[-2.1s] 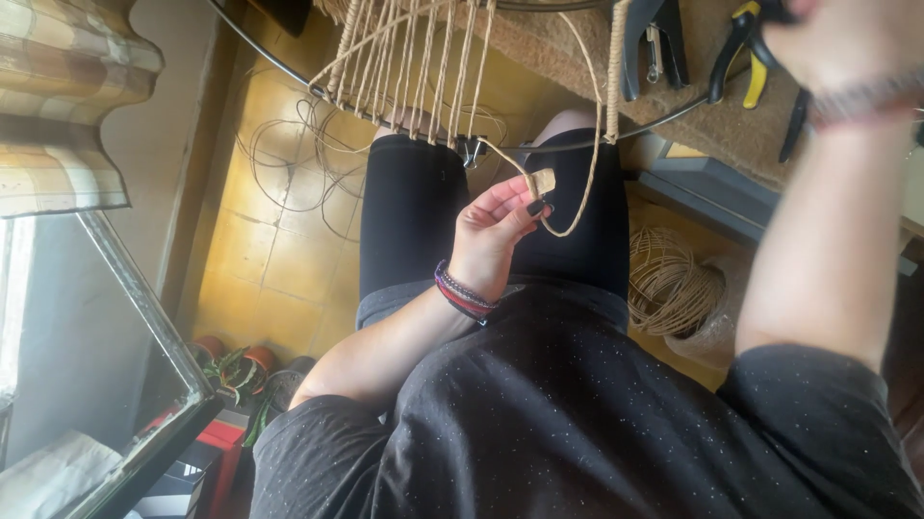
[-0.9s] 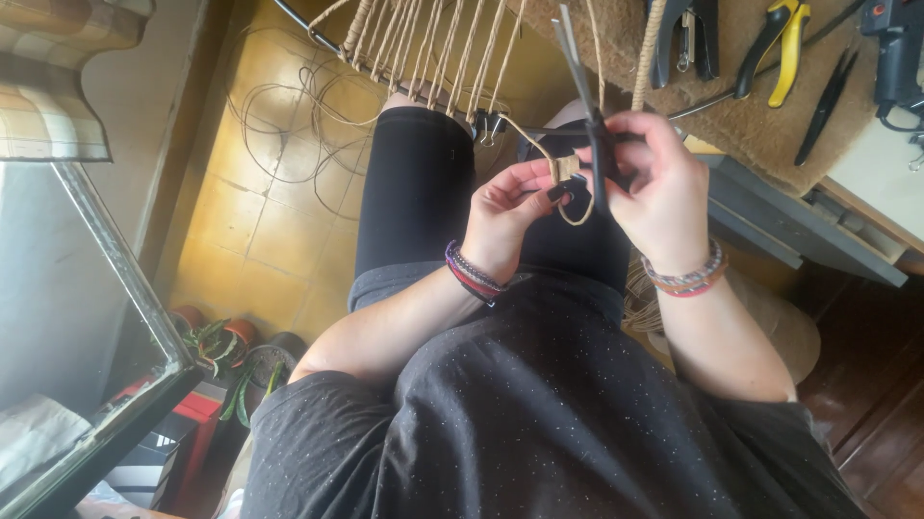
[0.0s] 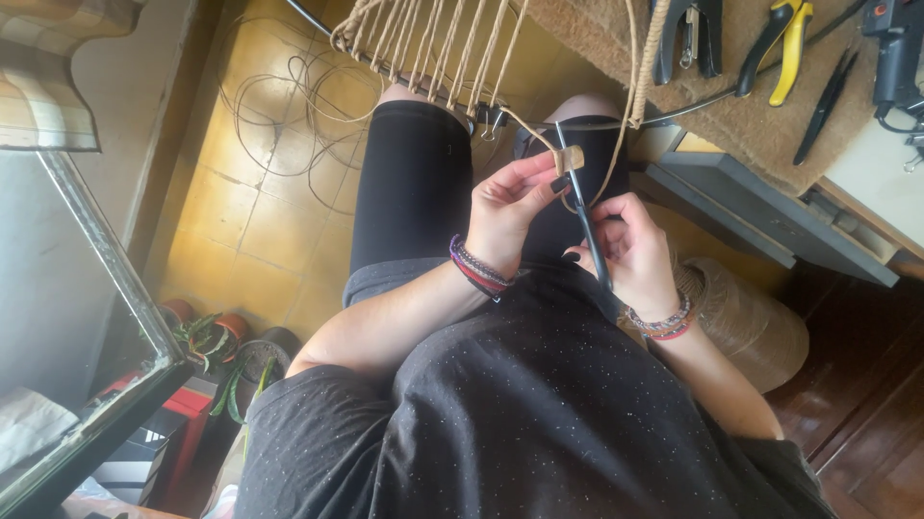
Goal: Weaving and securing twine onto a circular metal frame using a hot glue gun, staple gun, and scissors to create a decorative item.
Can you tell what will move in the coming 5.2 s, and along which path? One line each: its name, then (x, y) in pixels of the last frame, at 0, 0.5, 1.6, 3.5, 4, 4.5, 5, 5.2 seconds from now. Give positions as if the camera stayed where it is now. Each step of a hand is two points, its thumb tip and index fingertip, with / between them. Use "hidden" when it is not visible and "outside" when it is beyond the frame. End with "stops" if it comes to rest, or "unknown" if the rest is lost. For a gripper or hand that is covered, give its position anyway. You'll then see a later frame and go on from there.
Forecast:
black-handled scissors: (583, 213) (580, 204) (753, 21) outside stops
black hot glue gun: (895, 43) (895, 43) (895, 43) (922, 29) outside outside (641, 87) (642, 90)
right hand: (566, 252)/(592, 217) (562, 244)/(590, 213) (749, 44)/(761, 38) outside unknown

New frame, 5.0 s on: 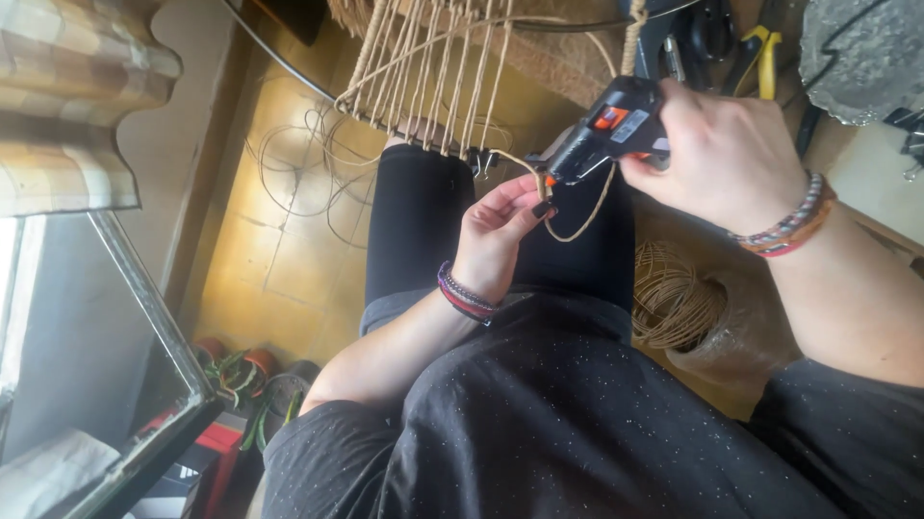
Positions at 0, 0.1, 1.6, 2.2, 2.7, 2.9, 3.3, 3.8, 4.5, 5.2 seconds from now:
black hot glue gun: (618, 127) (619, 128) (643, 110) (632, 134) (626, 140) (623, 143) (622, 164) (626, 160) (623, 176) (629, 175)
right hand: (624, 151)/(670, 123) (633, 154)/(674, 120) (655, 148)/(650, 128) (659, 164)/(650, 103) (650, 172)/(644, 112) (645, 175)/(644, 112) (642, 195)/(653, 133) (642, 188)/(663, 129) (644, 206)/(655, 147) (647, 206)/(663, 149)

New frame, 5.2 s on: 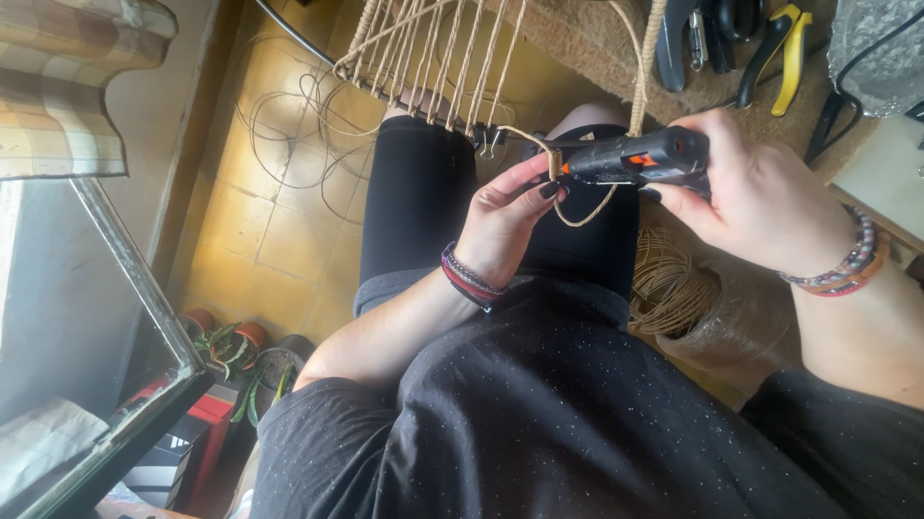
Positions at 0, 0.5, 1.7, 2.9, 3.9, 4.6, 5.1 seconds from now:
black hot glue gun: (647, 159) hidden (861, 65) stops
working strand of tan twine: (554, 169) (552, 172) (557, 194) (554, 199) stops
left hand: (551, 193)/(550, 156) (559, 194)/(561, 162) (552, 179)/(566, 165) (535, 181)/(548, 110) (570, 180)/(560, 220) (548, 170)/(544, 236) (561, 181)/(549, 233)

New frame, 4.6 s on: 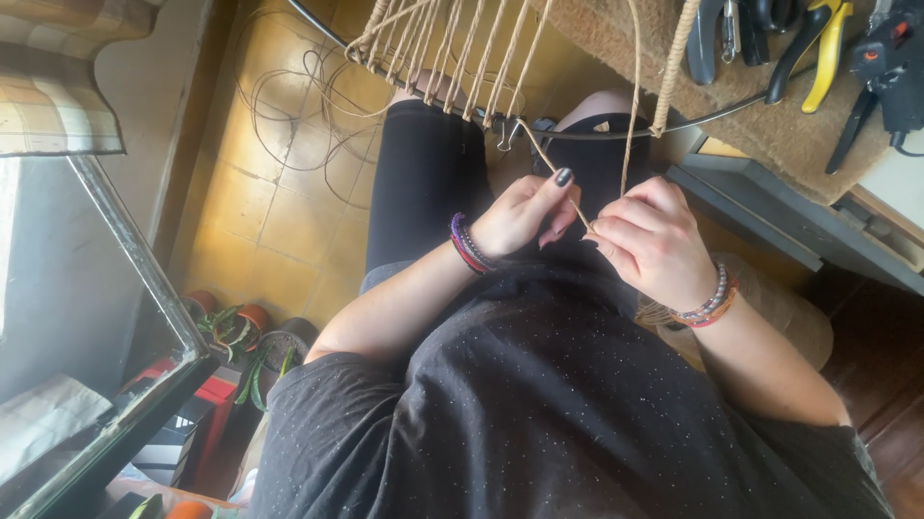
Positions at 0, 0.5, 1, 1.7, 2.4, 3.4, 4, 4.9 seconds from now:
black hot glue gun: (891, 63) (891, 63) (891, 63) (891, 63) (891, 63) (891, 63) outside outside
working strand of tan twine: (567, 195) (570, 197) (564, 194) (560, 188) (559, 186) (520, 133) stops
left hand: (567, 167)/(559, 234) (579, 179)/(564, 231) (573, 168)/(556, 229) (570, 165)/(556, 225) (555, 175)/(563, 167) (647, 43)/(614, 54) (838, 77)/(909, 35) (837, 37)/outside
right hand: (590, 236)/(592, 232) (591, 233)/(592, 231) (592, 234)/(595, 231) (591, 234)/(595, 231) (593, 234)/(598, 229) (899, 108)/outside outside outside

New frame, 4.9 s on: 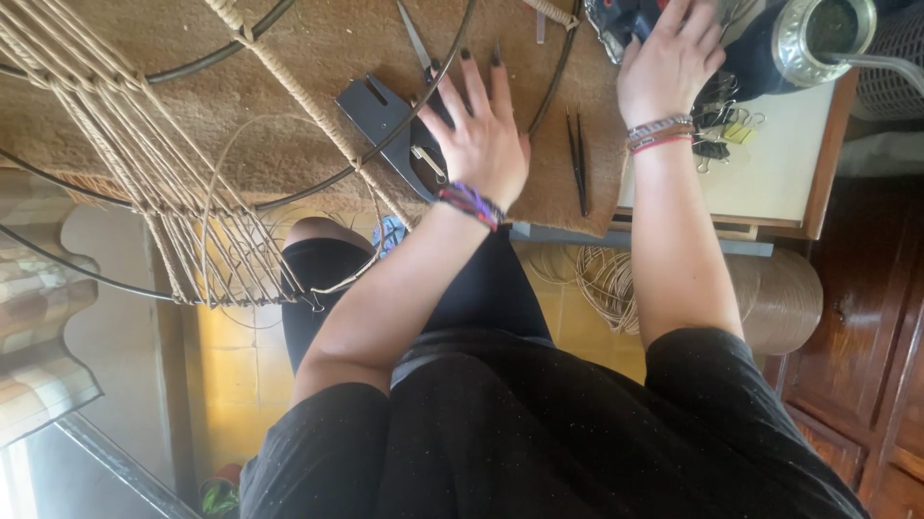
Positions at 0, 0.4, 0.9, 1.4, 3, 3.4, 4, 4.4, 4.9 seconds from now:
black-handled scissors: (435, 78) (431, 82) (422, 100) (507, 148) (741, 167) stops
black hot glue gun: (630, 17) (632, 14) (632, 14) (632, 14) (632, 14) (632, 14) (632, 14) (632, 14) outside
yellow and black pliers: (504, 124) (504, 124) (496, 109) (554, 155) (669, 141) stops
translucent glue stick: (541, 23) (541, 23) (541, 23) (541, 23) hidden hidden outside outside outside
mate cup with metal straw: (808, 43) (808, 43) (808, 43) (808, 43) (808, 43) (808, 43) (863, 56) (897, 71) (897, 71)
left hand: (519, 130)/(496, 62) (510, 192)/(489, 116) (469, 148)/(486, 125) (520, 204)/(543, 183) unknown
right hand: (639, 39)/outside (520, 139)/(515, 122) (506, 131)/(514, 92) (557, 181)/(540, 146) (650, 77)/(681, 30) (668, 44)/outside (739, 64)/(759, 54) (749, 31)/(736, 8) (678, 8)/outside

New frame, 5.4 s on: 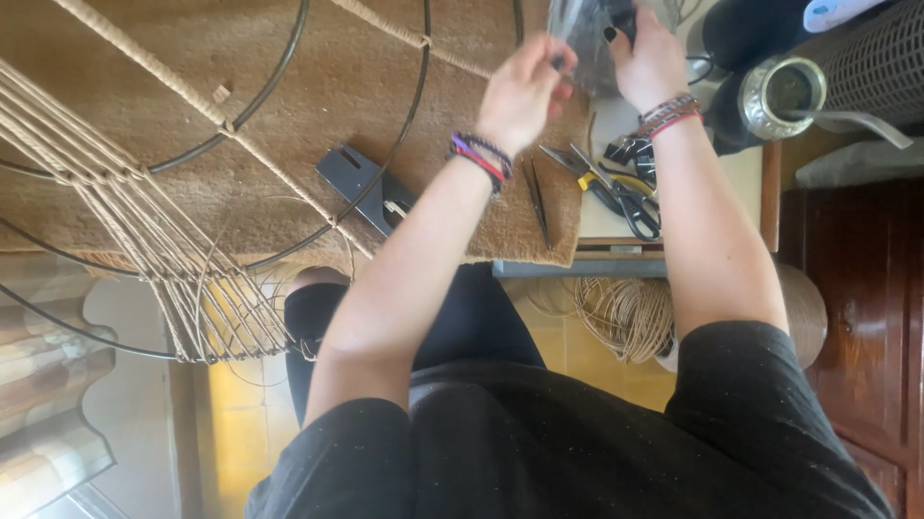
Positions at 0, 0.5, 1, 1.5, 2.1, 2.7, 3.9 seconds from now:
black hot glue gun: (612, 17) outside (624, 10) (612, 23) (605, 36) stops
translucent glue stick: (554, 43) (540, 119) (542, 179) (537, 210) (539, 215) (521, 221) (517, 201)
left hand: (548, 51)/(569, 62) (531, 164)/(563, 107) (566, 118)/(576, 151) (560, 118)/(560, 134) (555, 116)/(569, 144) (544, 132)/(552, 87) (544, 103)/(542, 50)
right hand: (621, 32)/(627, 16) (640, 52)/outside (639, 66)/(663, 5) (629, 70)/(658, 11) (619, 89)/(648, 26) (614, 98)/(641, 37) (613, 78)/(648, 53)

